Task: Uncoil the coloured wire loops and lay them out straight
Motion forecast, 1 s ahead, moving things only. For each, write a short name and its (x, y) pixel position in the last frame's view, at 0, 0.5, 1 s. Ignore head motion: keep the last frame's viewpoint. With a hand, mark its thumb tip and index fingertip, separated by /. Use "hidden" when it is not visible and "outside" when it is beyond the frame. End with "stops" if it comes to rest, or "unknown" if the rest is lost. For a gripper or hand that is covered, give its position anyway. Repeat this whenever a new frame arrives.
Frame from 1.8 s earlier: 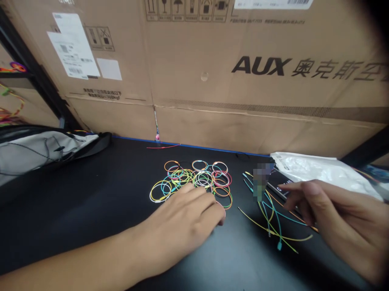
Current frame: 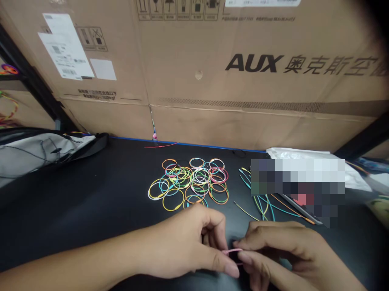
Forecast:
left hand: outside/(220, 252) (247, 285)/(232, 259) (245, 273)/(228, 255)
right hand: (235, 261)/(233, 264) (234, 252)/(234, 265) (232, 258)/(236, 270)

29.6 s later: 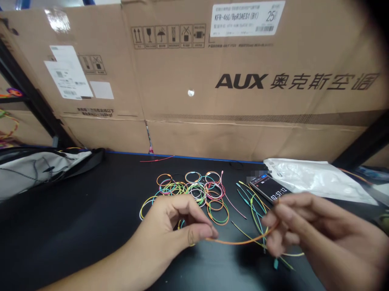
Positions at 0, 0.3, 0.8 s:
orange wire loop: (243, 242) (253, 226) (238, 226)
left hand: (218, 233)/(208, 234) (210, 240)/(221, 229) (206, 230)/(206, 240)
right hand: (277, 201)/(273, 205) (261, 186)/(257, 184) (248, 229)/(243, 235)

